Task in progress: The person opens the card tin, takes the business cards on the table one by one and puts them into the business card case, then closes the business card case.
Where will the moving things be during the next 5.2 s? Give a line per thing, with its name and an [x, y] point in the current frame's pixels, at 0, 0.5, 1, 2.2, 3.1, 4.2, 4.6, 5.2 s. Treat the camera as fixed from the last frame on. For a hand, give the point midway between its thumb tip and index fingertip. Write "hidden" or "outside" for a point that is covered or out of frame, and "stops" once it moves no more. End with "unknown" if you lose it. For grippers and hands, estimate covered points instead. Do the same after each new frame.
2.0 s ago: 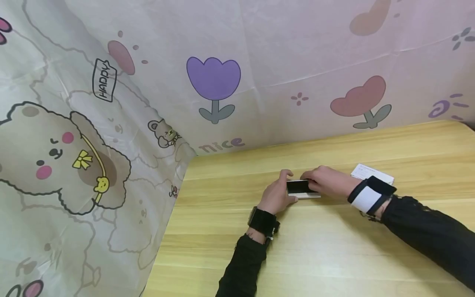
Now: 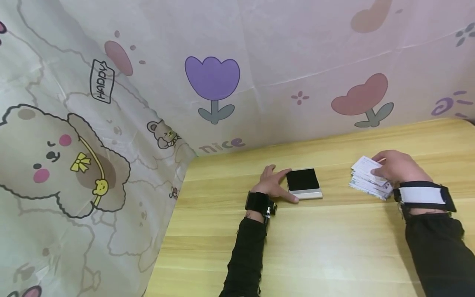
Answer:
white business card with printed text: [369, 170] [369, 160] [321, 161] [301, 177] [303, 177] [302, 186] stops
business card with pink flowers: hidden [371, 175] [371, 175] [371, 175] [371, 175] [371, 175] [360, 169] [359, 171]
right hand: [384, 169] [384, 160] [333, 160] [312, 173] [313, 173] [322, 179] [374, 173] [374, 175]

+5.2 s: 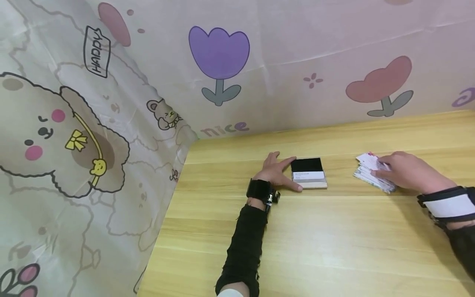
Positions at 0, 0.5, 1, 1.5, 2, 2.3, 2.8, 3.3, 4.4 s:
business card with pink flowers: [372, 163] [372, 163] [371, 163] [370, 163] [371, 163] [371, 160] [358, 154] [312, 163] [307, 173]
right hand: [386, 168] [389, 169] [387, 170] [388, 170] [387, 169] [389, 169] [380, 149] [328, 161] [318, 171]

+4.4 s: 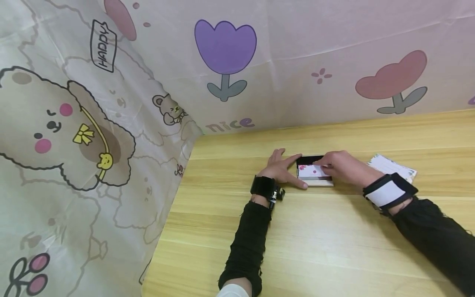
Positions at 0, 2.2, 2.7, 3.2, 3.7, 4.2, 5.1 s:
business card with blue-green leafy border: [393, 167] hidden [384, 167] [384, 165] [384, 163] [383, 158] [362, 152]

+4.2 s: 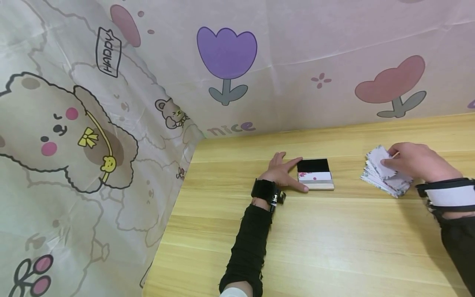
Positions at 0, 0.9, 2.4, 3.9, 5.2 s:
business card with blue-green leafy border: [381, 161] [361, 155] [321, 164] [315, 171] [314, 176]
right hand: [398, 161] [377, 154] [338, 164] [330, 170] [328, 175]

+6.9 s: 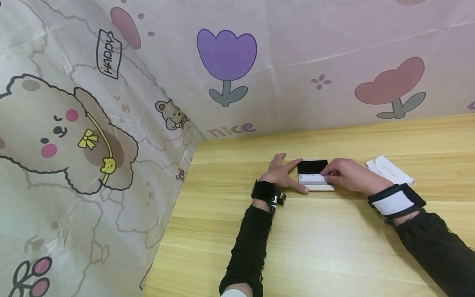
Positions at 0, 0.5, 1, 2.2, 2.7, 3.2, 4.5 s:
plain white business card: [393, 170] [393, 170] [381, 170] [380, 169] [380, 169] [376, 153] [342, 155]
right hand: [330, 178] [339, 170] [387, 171] [387, 163] [381, 170] [384, 148] [352, 155]

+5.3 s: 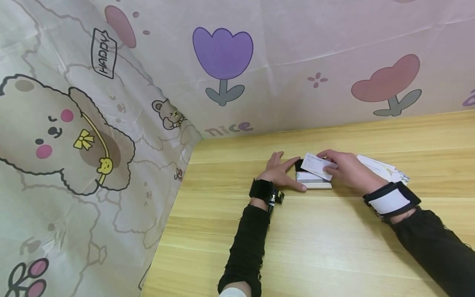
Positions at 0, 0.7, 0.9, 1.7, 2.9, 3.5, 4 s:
plain white business card: [318, 167] [313, 169] [313, 171] [312, 174] stops
right hand: [327, 163] [323, 166] [322, 169] [323, 173] [322, 176] [350, 159] [359, 163]

